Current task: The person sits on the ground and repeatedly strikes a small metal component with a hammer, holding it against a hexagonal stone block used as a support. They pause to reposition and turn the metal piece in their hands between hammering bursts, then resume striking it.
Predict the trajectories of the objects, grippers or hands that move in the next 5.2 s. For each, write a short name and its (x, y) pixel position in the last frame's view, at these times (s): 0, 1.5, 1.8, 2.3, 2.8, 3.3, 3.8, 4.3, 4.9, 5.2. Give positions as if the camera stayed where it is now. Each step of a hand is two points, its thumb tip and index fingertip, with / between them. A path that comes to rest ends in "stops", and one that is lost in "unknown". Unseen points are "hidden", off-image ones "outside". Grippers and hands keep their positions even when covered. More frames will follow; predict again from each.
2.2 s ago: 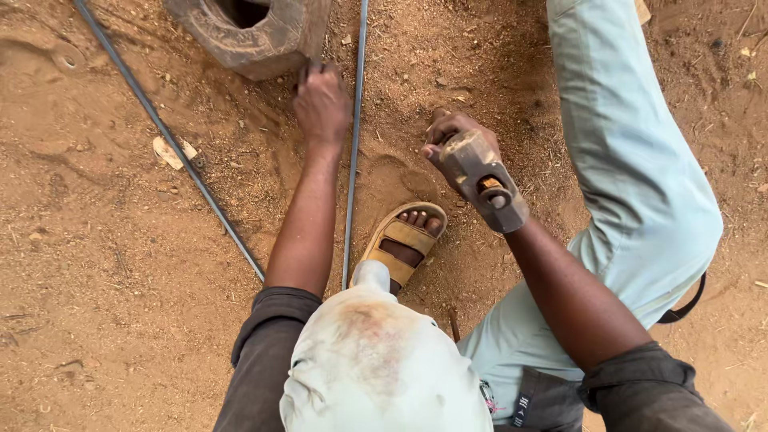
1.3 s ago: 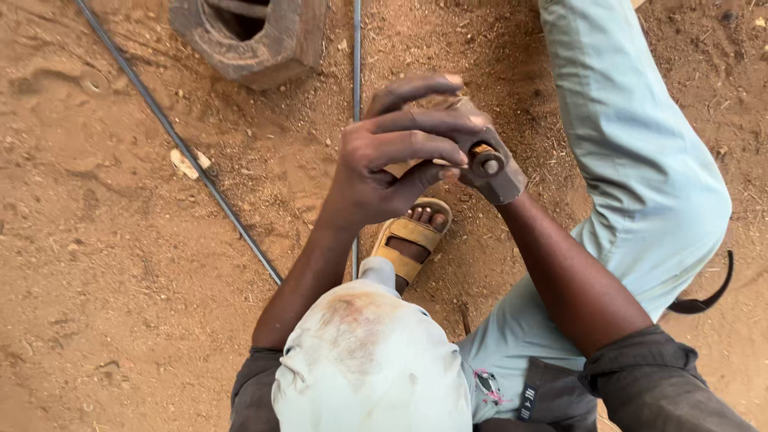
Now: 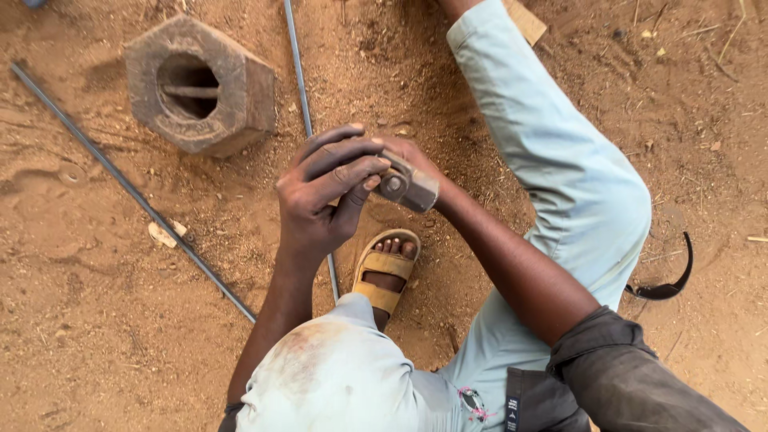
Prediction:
sledge hammer with wedged head and wooden handle: (398, 182) (407, 156) (392, 134) (414, 129) (401, 152) (377, 167) (384, 161) (386, 160) (344, 155) (340, 134)
left hand: (379, 173)/(381, 162) (396, 139)/(396, 124) (403, 112)/(401, 89) (415, 113)/(416, 89) (396, 153)/(401, 130) (378, 163)/(382, 156) (367, 156)/(366, 148) (369, 169)/(366, 166) (332, 160)/(323, 160) (341, 144)/(332, 126)
right hand: (360, 185)/(358, 156) (434, 138)/(417, 104) (342, 155)/(332, 138) (381, 132)/(379, 121) (402, 147)/(398, 140) (379, 184)/(379, 167) (368, 174)/(360, 154) (374, 176)/(364, 156) (330, 173)/(327, 151) (342, 154)/(337, 131)

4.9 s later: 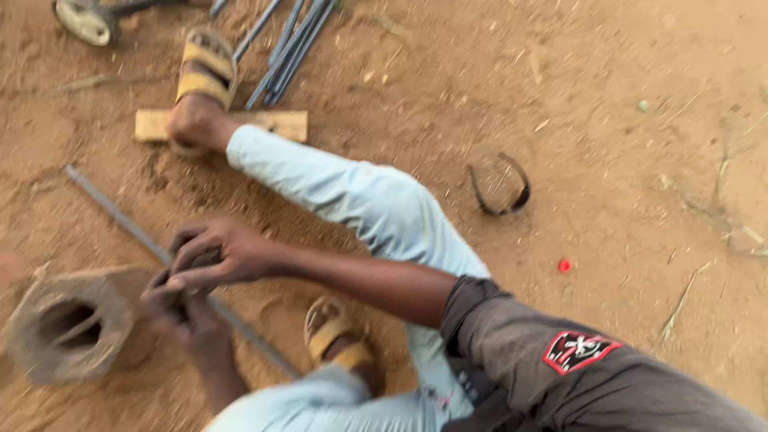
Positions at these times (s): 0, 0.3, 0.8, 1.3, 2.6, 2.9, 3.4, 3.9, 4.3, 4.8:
sledge hammer with wedged head and wooden handle: (192, 274) (181, 263) (184, 253) (186, 264) (206, 242) (203, 248) (203, 252) (205, 244) (191, 250) (207, 240)
left hand: (188, 284)/(184, 288) (192, 270)/(180, 264) (195, 253)/(197, 240) (186, 265)/(191, 257) (180, 250)/(180, 245) (183, 255)/(181, 246) (186, 259)/(185, 251) (186, 254)/(182, 248) (166, 261)/(162, 267) (188, 247)/(185, 229)
right hand: (183, 290)/(176, 279) (181, 272)/(172, 262) (183, 262)/(177, 229) (184, 275)/(181, 249) (169, 137)/(176, 109) (167, 135)/(176, 109) (162, 135)/(173, 109) (152, 126)/(160, 98) (159, 114)/(164, 88) (157, 118)/(162, 93)

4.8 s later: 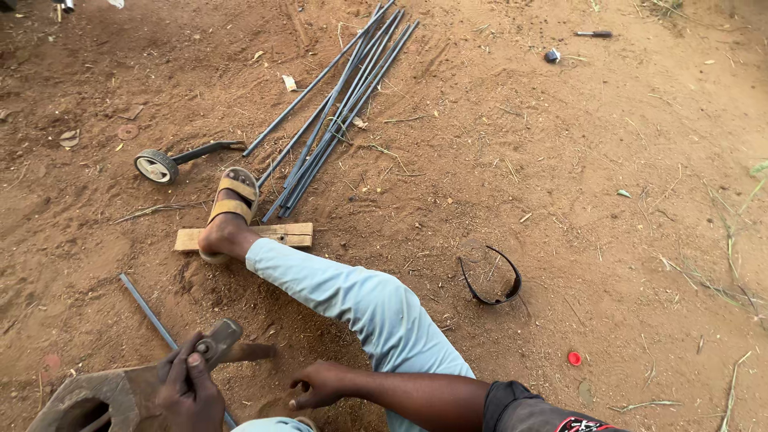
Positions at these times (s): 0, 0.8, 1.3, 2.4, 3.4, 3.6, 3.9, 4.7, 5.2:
small hammer with dark handle: hidden hidden hidden hidden hidden hidden hidden (226, 311) (209, 336)
left hand: (193, 353)/(194, 335) (194, 365)/(197, 349) (193, 365)/(195, 349) (191, 366)/(194, 350) (194, 361)/(192, 344) (193, 360)/(189, 343) (193, 354)/(187, 336) (200, 346)/(196, 328) (207, 339)/(204, 326)
right hand: (186, 242)/(194, 222) (183, 246)/(191, 227) (182, 245)/(189, 226) (181, 242)/(188, 224) (167, 264)/(176, 247) (195, 261)/(202, 246) (254, 259)/(259, 246) (246, 337)/(253, 331) (217, 351)/(233, 348)

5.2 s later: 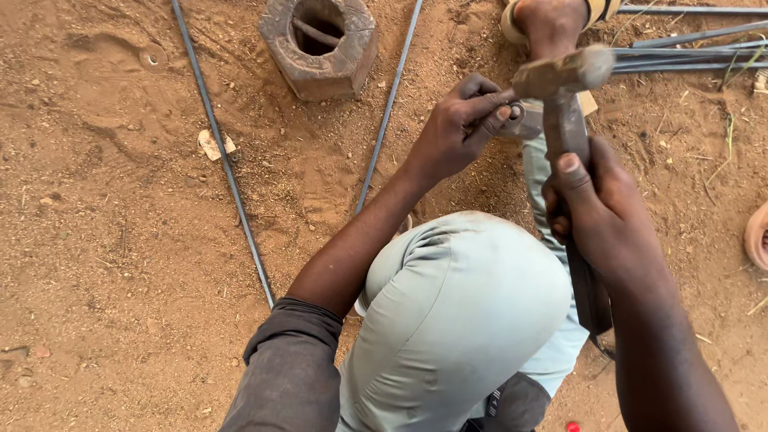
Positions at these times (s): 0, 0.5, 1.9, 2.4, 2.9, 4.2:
sledge hammer with wedged head and wooden handle: (516, 116) (517, 116) (509, 116) (495, 115) (498, 119) (528, 117)
small hammer with dark handle: (566, 132) (564, 128) (559, 142) (544, 141) (547, 138) (616, 135)
left hand: (510, 113)/(515, 98) (510, 111)/(518, 96) (513, 142)/(515, 69) (512, 139)/(507, 59) (522, 140)/(497, 49) (530, 145)/(509, 55)
right hand: (563, 155)/(551, 161) (557, 156)/(550, 154) (552, 171)/(550, 166) (541, 163)/(537, 170) (546, 161)/(542, 159) (607, 168)/(583, 161)

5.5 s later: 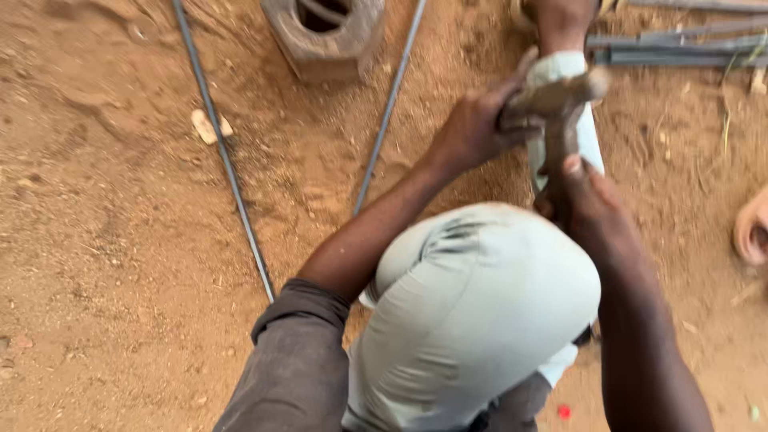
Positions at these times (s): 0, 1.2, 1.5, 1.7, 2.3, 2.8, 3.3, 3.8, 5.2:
sledge hammer with wedged head and wooden handle: (522, 113) (435, 99) (352, 79) (359, 66) (374, 95) (396, 124) (397, 116) (366, 76) (366, 50)
small hammer with dark handle: (560, 138) (473, 193) (473, 193) (473, 193) (473, 193) (473, 193) (473, 193) (473, 193) (482, 172)
left hand: (537, 135)/(528, 49) (445, 130)/(421, 78) (368, 99)/(329, 62) (374, 85)/(338, 51) (389, 118)/(352, 81) (406, 147)/(371, 107) (409, 143)/(370, 97) (385, 99)/(343, 57) (362, 70)/(363, 73)
right hand: (566, 155)/(539, 169) (492, 74)/(499, 68) (448, 21)/(449, 24) (425, 34)/(422, 33) (450, 117)/(446, 108) (454, 146)/(453, 138) (398, 126)/(398, 120) (384, 89)/(375, 83) (474, 184)/(481, 184)

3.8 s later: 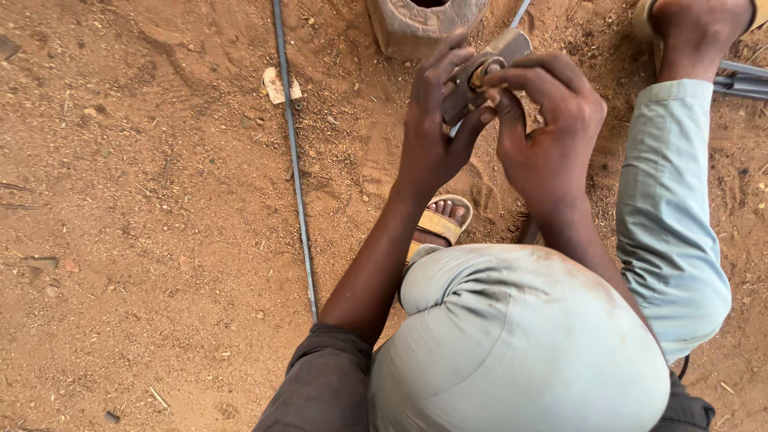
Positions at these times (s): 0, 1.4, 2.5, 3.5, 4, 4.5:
sledge hammer with wedged head and wooden handle: (485, 76) (486, 43) (480, 44) (499, 38) (508, 35) (509, 32)
small hammer with dark handle: (529, 230) (550, 187) (545, 102) (576, 84) (601, 88) (651, 89)
left hand: (498, 104)/(467, 50) (475, 65)/(475, 68) (487, 62)/(482, 69) (497, 60)/(495, 64) (501, 60)/(501, 61) (503, 54)/(502, 57)
right hand: (503, 93)/(497, 87) (536, 197)/(543, 198) (546, 156)/(545, 173) (578, 147)/(582, 155) (599, 151)/(604, 159) (630, 167)/(626, 169)

